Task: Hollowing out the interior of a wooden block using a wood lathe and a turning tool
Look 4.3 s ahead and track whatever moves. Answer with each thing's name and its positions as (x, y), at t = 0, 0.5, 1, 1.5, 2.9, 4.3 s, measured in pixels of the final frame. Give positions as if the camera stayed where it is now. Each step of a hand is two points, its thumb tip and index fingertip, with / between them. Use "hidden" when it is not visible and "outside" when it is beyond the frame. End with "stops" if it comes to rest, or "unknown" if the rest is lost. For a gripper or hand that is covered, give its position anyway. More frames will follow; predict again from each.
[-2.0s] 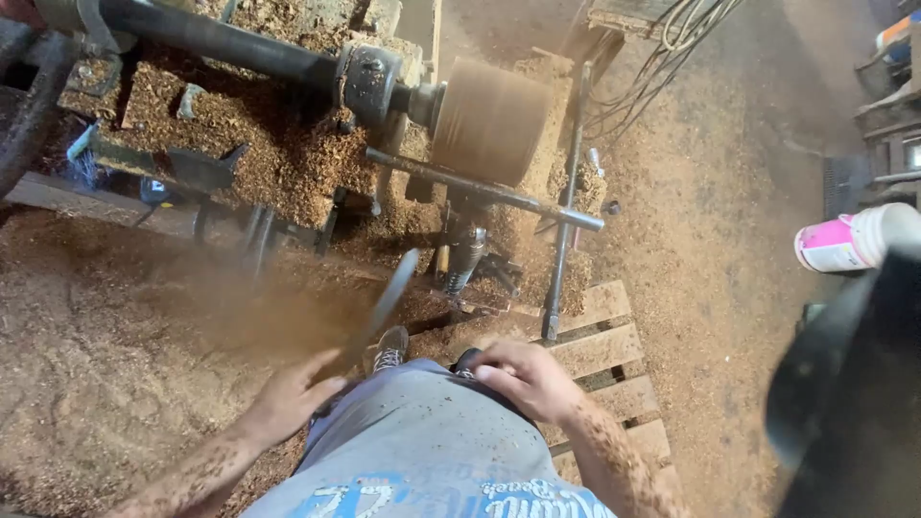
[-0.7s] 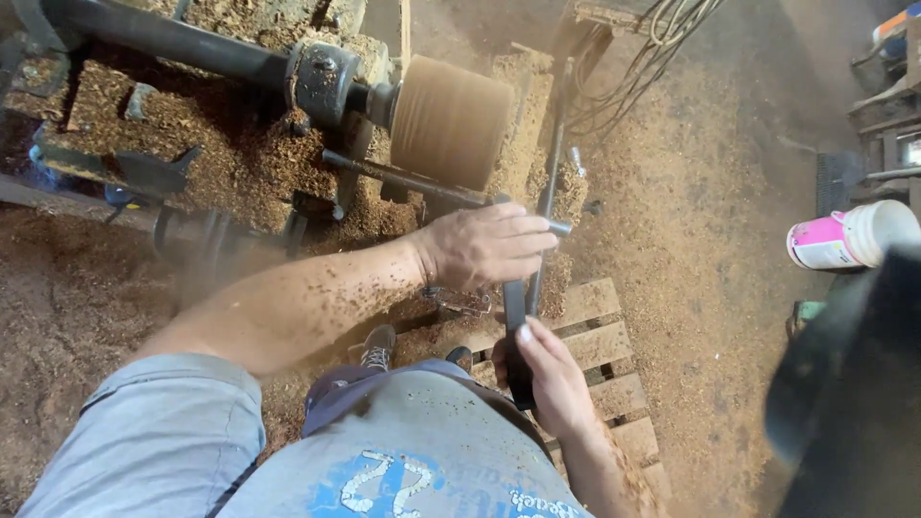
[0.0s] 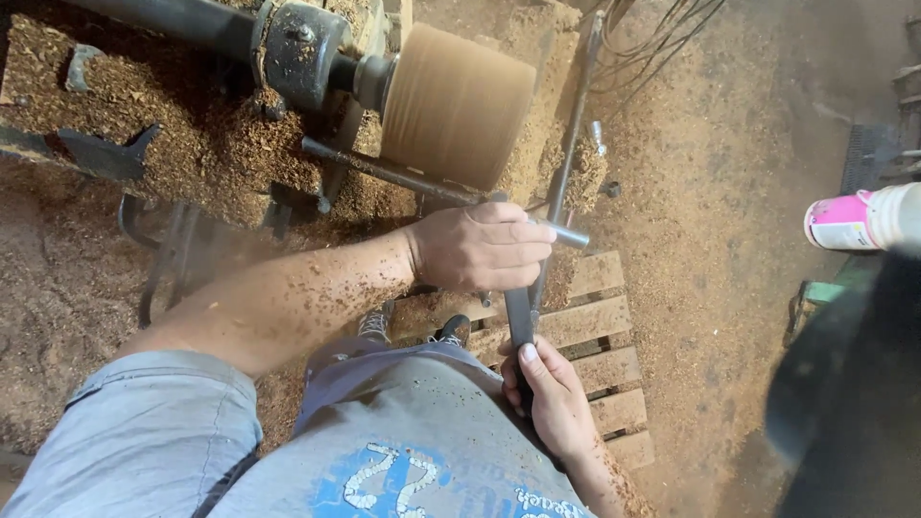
flat dark steel scraper: (518, 305) (519, 301) (520, 302) (521, 299) (530, 294) (546, 287)
left hand: (541, 263)/(533, 269) (540, 260)/(532, 264) (542, 260)/(534, 264) (541, 257)/(541, 259) (547, 252)/(545, 252) (566, 242)/(571, 234)
right hand: (524, 344)/(501, 355) (526, 343)/(502, 353) (527, 340)/(504, 352) (527, 337)/(504, 349) (539, 333)/(517, 343) (564, 327)/(546, 333)

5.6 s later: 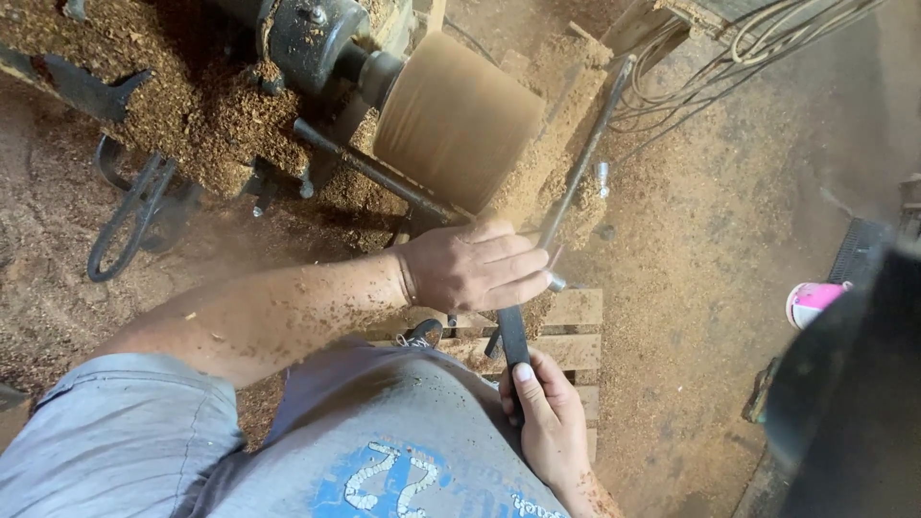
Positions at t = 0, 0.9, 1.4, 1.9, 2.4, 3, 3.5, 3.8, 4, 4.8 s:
left hand: (540, 286)/(551, 273) (536, 287)/(549, 282) (535, 287)/(533, 285) (531, 286)/(531, 281) (538, 282)/(548, 269) (542, 278)/(555, 264) (539, 275)/(554, 263) (541, 275)/(555, 261) (534, 276)/(557, 261) (535, 282)/(553, 270)

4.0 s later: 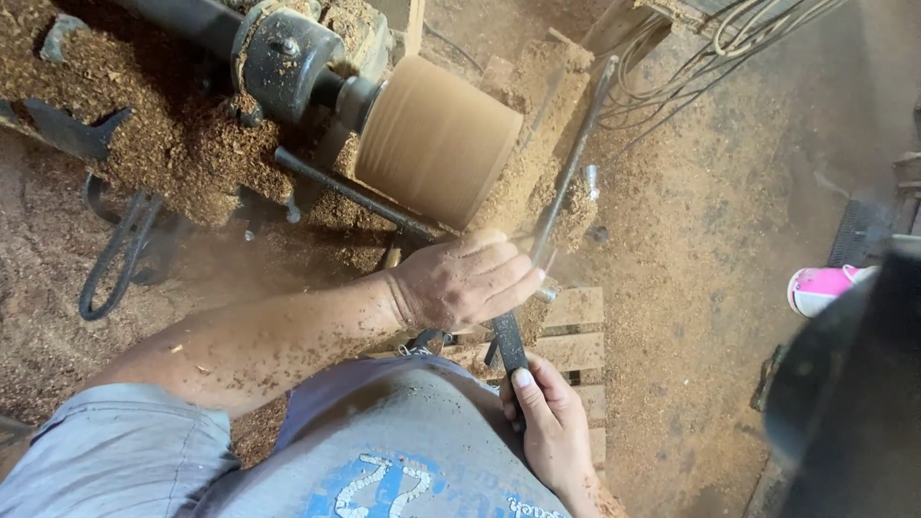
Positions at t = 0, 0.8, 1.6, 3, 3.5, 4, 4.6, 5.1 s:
flat dark steel scraper: (507, 328) (503, 333) (497, 366) (354, 196) (368, 202) (355, 200) stops
wooden-handled turning gouge: (390, 256) (390, 256) (390, 256) (390, 256) (390, 256) (387, 260) (373, 247) (318, 299)
left hand: (522, 293)/(544, 276) (524, 299)/(541, 285) (524, 322)/(488, 324) (338, 221)/(342, 208) (355, 245)/(350, 212) (381, 276)/(367, 262) (335, 258)/(348, 261) (257, 358)/(276, 340)
right hand: (519, 373)/(502, 358) (518, 378)/(500, 370) (514, 398)/(501, 400) (459, 423)/(464, 393) (499, 448)/(502, 417) (485, 438)/(489, 410) (405, 408)/(423, 375) (323, 403)/(312, 371)

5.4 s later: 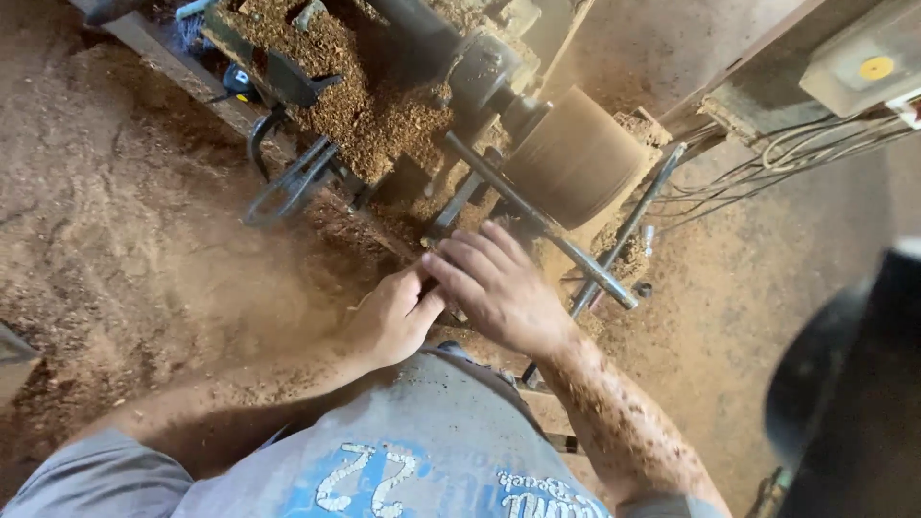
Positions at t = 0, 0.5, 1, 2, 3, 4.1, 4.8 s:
wooden-handled turning gouge: (429, 286) (446, 257) (443, 252) (441, 250) (425, 333) (667, 275) (625, 289)
left hand: (456, 283)/(456, 283) (468, 250)/(453, 276) (471, 232)/(460, 259) (453, 235)/(456, 237) (413, 339)/(432, 323) (705, 325)/(689, 300) (683, 300)/(665, 292)
right hand: (443, 288)/(421, 260) (450, 235)/(436, 211) (448, 227)/(439, 210) (446, 216)/(432, 196) (451, 343)/(452, 325) (636, 511)/(635, 506) (811, 224)/(798, 236)

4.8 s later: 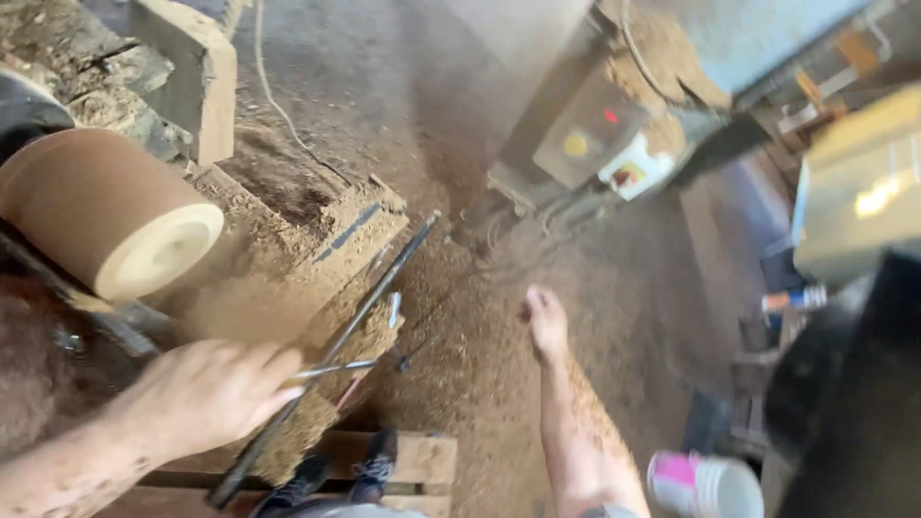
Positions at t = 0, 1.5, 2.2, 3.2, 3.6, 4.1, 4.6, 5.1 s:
wooden-handled turning gouge: (299, 376) (280, 383) (282, 378) (114, 462) outside outside outside outside
left hand: (300, 390)/(278, 381) (269, 397)/(266, 369) (279, 398)/(265, 373) (103, 505)/(118, 481) outside outside outside outside
right hand: (531, 291)/(525, 303) (577, 146)/(573, 159) (572, 153)/(572, 169) (424, 475)/(429, 465) outside outside outside outside

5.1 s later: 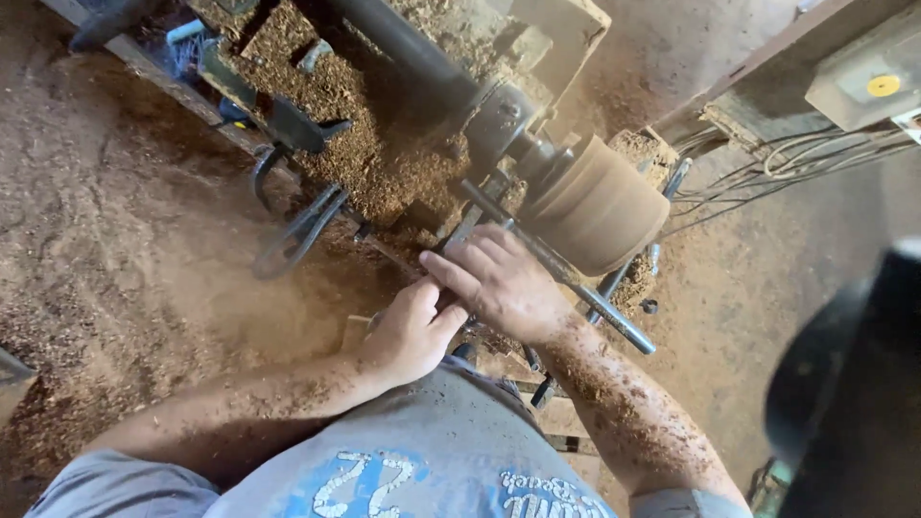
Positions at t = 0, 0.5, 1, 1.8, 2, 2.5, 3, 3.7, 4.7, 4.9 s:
wooden-handled turning gouge: (445, 298) (458, 292) (462, 286) (466, 293) (468, 296) (472, 301) (478, 306) (483, 313) (490, 320) (491, 322)
left hand: (464, 305)/(463, 299) (472, 298)/(480, 301) (478, 294)/(479, 300) (479, 299)/(486, 294) (481, 301)/(487, 295) (484, 306)/(488, 300) (492, 312)/(494, 303) (495, 318)/(498, 306) (504, 324)/(506, 314) (503, 326)/(505, 317)
right hand: (443, 285)/(424, 259) (458, 274)/(443, 252) (458, 266)/(442, 247) (462, 269)/(449, 251) (463, 270)/(452, 252) (475, 274)/(461, 258) (482, 281)/(470, 266) (493, 288)/(475, 270) (498, 297)/(482, 279) (498, 300)/(483, 280)

